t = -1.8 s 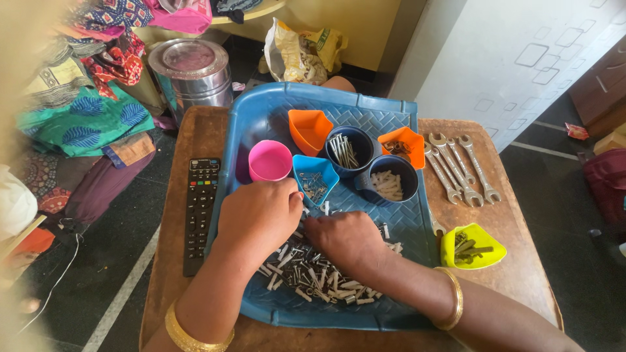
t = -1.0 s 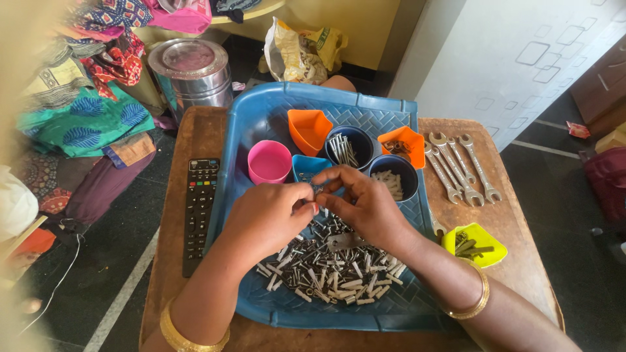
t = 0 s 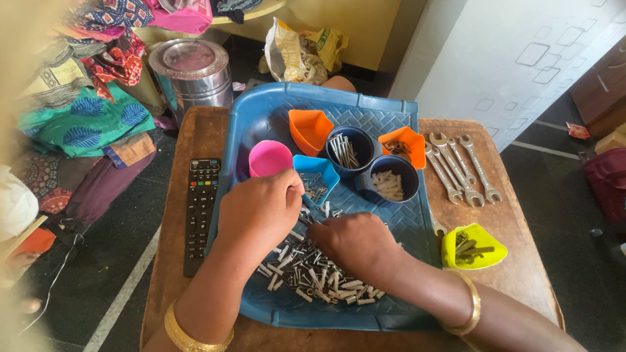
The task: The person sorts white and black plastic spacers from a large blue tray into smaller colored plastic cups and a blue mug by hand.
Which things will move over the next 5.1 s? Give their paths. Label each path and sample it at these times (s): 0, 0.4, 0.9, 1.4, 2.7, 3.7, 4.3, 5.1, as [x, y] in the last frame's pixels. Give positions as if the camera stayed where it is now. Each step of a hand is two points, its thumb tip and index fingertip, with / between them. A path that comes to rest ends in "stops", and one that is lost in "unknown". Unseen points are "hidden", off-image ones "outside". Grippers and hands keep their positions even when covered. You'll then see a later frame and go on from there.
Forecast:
flat metal plate with holes: [347, 242] [347, 242] [347, 242] [347, 242] [342, 234] [346, 229] stops
left hand: [293, 189]/[294, 191] [294, 190]/[295, 193] [314, 206]/[306, 205] [304, 196]/[292, 203] [329, 214]/[315, 216] [327, 212]/[312, 215] [332, 214]/[321, 216] [300, 188]/[306, 180]
right hand: [317, 243]/[319, 241] [314, 247]/[324, 239] [330, 226]/[330, 220] [332, 179]/[339, 165] [352, 262]/[335, 258] [334, 285]/[327, 279] [337, 229]/[340, 217] [340, 193]/[331, 177]

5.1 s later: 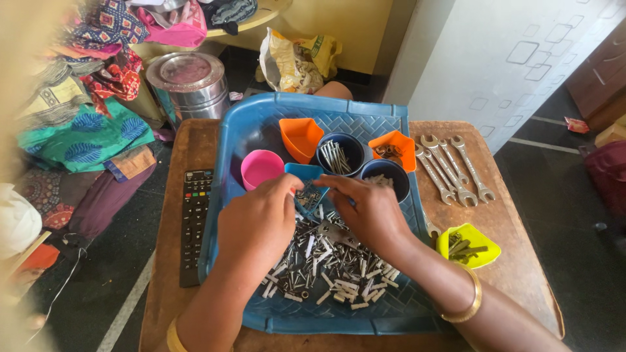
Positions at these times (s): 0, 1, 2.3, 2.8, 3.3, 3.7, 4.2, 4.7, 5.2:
small metal screws: hidden hidden hidden hidden hidden [331, 217] [321, 206] [308, 196] hidden
left hand: [290, 194]/[295, 186] [305, 202]/[300, 206] [292, 201]/[292, 177] [291, 200]/[292, 182] [296, 202]/[294, 186] [293, 203]/[294, 189] [319, 202]/[312, 199] [295, 191]/[295, 185] [287, 177]/[286, 158]
right hand: [331, 197]/[321, 181] [316, 248]/[309, 240] [332, 199]/[308, 175] [314, 265]/[317, 260] [324, 266]/[318, 265] [321, 234]/[316, 227] [330, 209]/[328, 202] [324, 208]/[316, 199] [325, 209]/[316, 188]

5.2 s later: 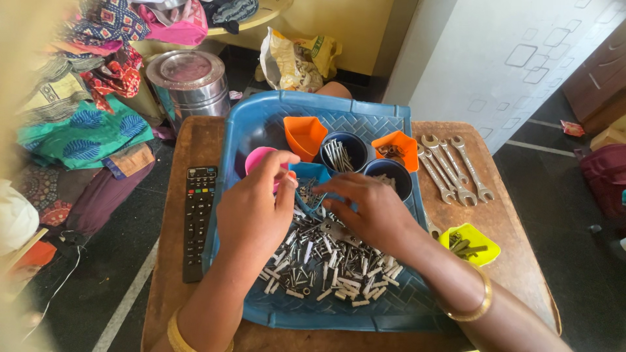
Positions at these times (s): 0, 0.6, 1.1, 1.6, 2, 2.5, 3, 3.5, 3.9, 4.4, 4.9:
flat metal plate with holes: [341, 235] [317, 237] [289, 269] stops
small metal screws: hidden hidden hidden hidden hidden hidden hidden hidden [350, 220] [331, 216] [320, 201]
left hand: [292, 175]/[291, 156] [312, 197]/[309, 197] [312, 198]/[309, 198] [312, 199]/[309, 200] [314, 200]/[311, 202] [307, 196]/[303, 194] [310, 197]/[305, 198] [311, 197]/[306, 198] [312, 201]/[309, 201] [328, 216]/[324, 211] [316, 191]/[309, 189]
right hand: [328, 207]/[319, 186] [346, 250]/[319, 238] [351, 249]/[337, 247] [346, 243]/[349, 236] [352, 233]/[354, 227] [330, 195]/[324, 186] [345, 214]/[351, 213] [348, 228]/[351, 221] [346, 228]/[354, 222] [336, 229]/[336, 219] [330, 219]/[332, 201]

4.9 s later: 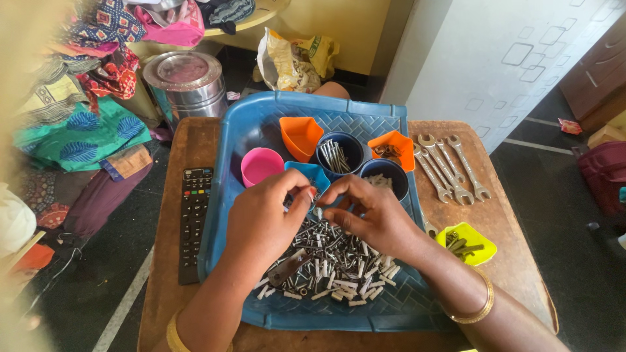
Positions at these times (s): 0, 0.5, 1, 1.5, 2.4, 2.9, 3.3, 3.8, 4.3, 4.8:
small metal screws: [316, 200] [305, 186] hidden hidden hidden hidden hidden hidden hidden hidden
left hand: [312, 191]/[305, 188] [293, 184]/[289, 169] [290, 187]/[293, 174] [304, 195]/[301, 193] [307, 198]/[307, 197] [308, 201]/[306, 199] [310, 202]/[309, 202] [310, 202]/[309, 202] [314, 204]/[309, 206] [316, 208]/[311, 210]
right hand: [327, 218]/[328, 200] [321, 205]/[306, 189] [337, 211]/[323, 205] [340, 255]/[299, 248] [353, 252]/[342, 254] [347, 253]/[313, 242] [366, 263]/[367, 261] [360, 260]/[357, 251] [360, 250]/[358, 246] [353, 232]/[357, 225]

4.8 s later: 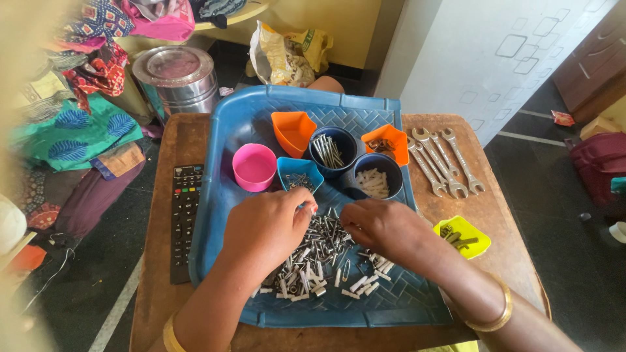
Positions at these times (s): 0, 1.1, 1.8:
left hand: [311, 207]/[306, 209] [317, 208]/[312, 203] [288, 186]/[292, 176]
right hand: [349, 230]/[353, 223] [336, 228]/[336, 214] [323, 200]/[316, 191]

